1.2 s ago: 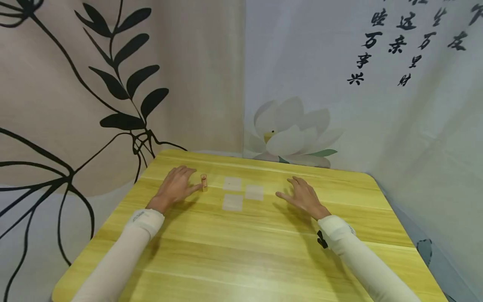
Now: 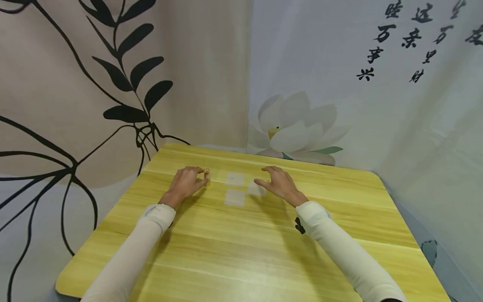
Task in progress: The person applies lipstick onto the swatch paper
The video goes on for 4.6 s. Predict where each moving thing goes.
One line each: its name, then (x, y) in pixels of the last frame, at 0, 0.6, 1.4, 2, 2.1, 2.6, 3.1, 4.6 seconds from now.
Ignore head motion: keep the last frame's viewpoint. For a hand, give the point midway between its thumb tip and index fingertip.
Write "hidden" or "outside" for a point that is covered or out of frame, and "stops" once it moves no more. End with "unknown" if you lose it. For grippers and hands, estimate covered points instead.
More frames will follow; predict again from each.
rose-gold lipstick tube: (206, 176) (205, 176) (207, 175) (218, 169) (220, 169) (230, 170) stops
translucent orange lipstick cap: (207, 172) (207, 172) (212, 171) (224, 167) (226, 166) (236, 167) (237, 168) (240, 170)
left hand: (202, 175) (204, 179) (206, 176) (219, 170) (221, 169) (230, 171) (231, 172) (232, 176)
right hand: (254, 175) (248, 175) (245, 175) (240, 171) (239, 170) stops

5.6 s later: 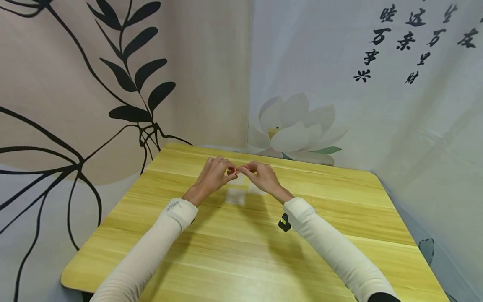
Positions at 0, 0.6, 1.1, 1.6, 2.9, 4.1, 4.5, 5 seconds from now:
translucent orange lipstick cap: (240, 169) (241, 169) (253, 165) (268, 163) (300, 183) (297, 185) stops
right hand: (237, 169) (238, 169) (246, 164) (266, 162) (294, 183) (237, 164) (233, 166) (230, 165)

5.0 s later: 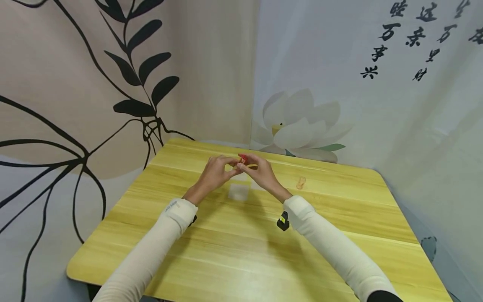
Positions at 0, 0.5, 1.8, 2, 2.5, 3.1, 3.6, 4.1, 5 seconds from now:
rose-gold lipstick tube: (241, 162) (243, 162) (242, 162) (239, 161) (234, 163) (231, 167) (232, 167) (235, 167) (237, 168)
left hand: (237, 167) (239, 168) (237, 166) (233, 165) (228, 165) (226, 168) (227, 168) (230, 167) (232, 168)
right hand: (235, 161) (238, 164) (240, 163) (245, 164) (249, 170) (243, 173) stops

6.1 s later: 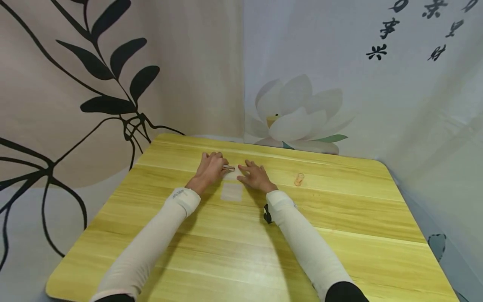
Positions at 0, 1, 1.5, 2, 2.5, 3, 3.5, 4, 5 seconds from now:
rose-gold lipstick tube: (228, 168) (228, 172) (228, 175) (229, 178) (228, 174) (228, 171) (243, 169) (249, 173) (253, 175)
left hand: (223, 169) (223, 173) (224, 176) (225, 179) (223, 175) (223, 171) (237, 170) (243, 172) (248, 175)
right hand: (234, 171) (235, 171) (234, 172) (235, 173) (235, 173) (242, 167) (261, 176) (259, 182) (259, 182)

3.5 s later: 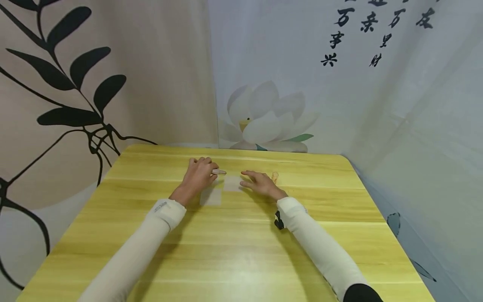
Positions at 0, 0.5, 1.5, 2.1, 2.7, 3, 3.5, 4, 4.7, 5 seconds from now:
rose-gold lipstick tube: (219, 172) (225, 175) (229, 177) (229, 178) (230, 180) (229, 180) (229, 182) (230, 184) stops
left hand: (213, 173) (219, 175) (224, 177) (224, 178) (224, 180) (224, 180) (224, 182) (224, 183) stops

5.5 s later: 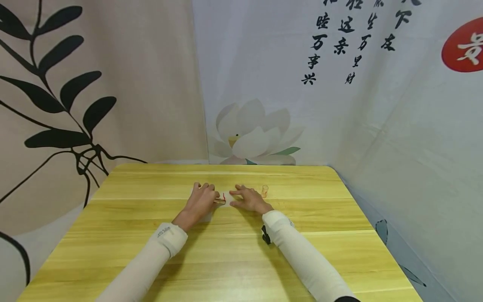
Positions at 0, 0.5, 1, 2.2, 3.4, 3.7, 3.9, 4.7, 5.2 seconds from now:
rose-gold lipstick tube: (220, 201) (220, 202) (214, 196) (197, 199) (197, 204) (196, 204) (197, 204) (197, 207) (198, 208)
left hand: (214, 202) (214, 202) (207, 197) (190, 200) (191, 204) (191, 204) (191, 205) (190, 208) (190, 209)

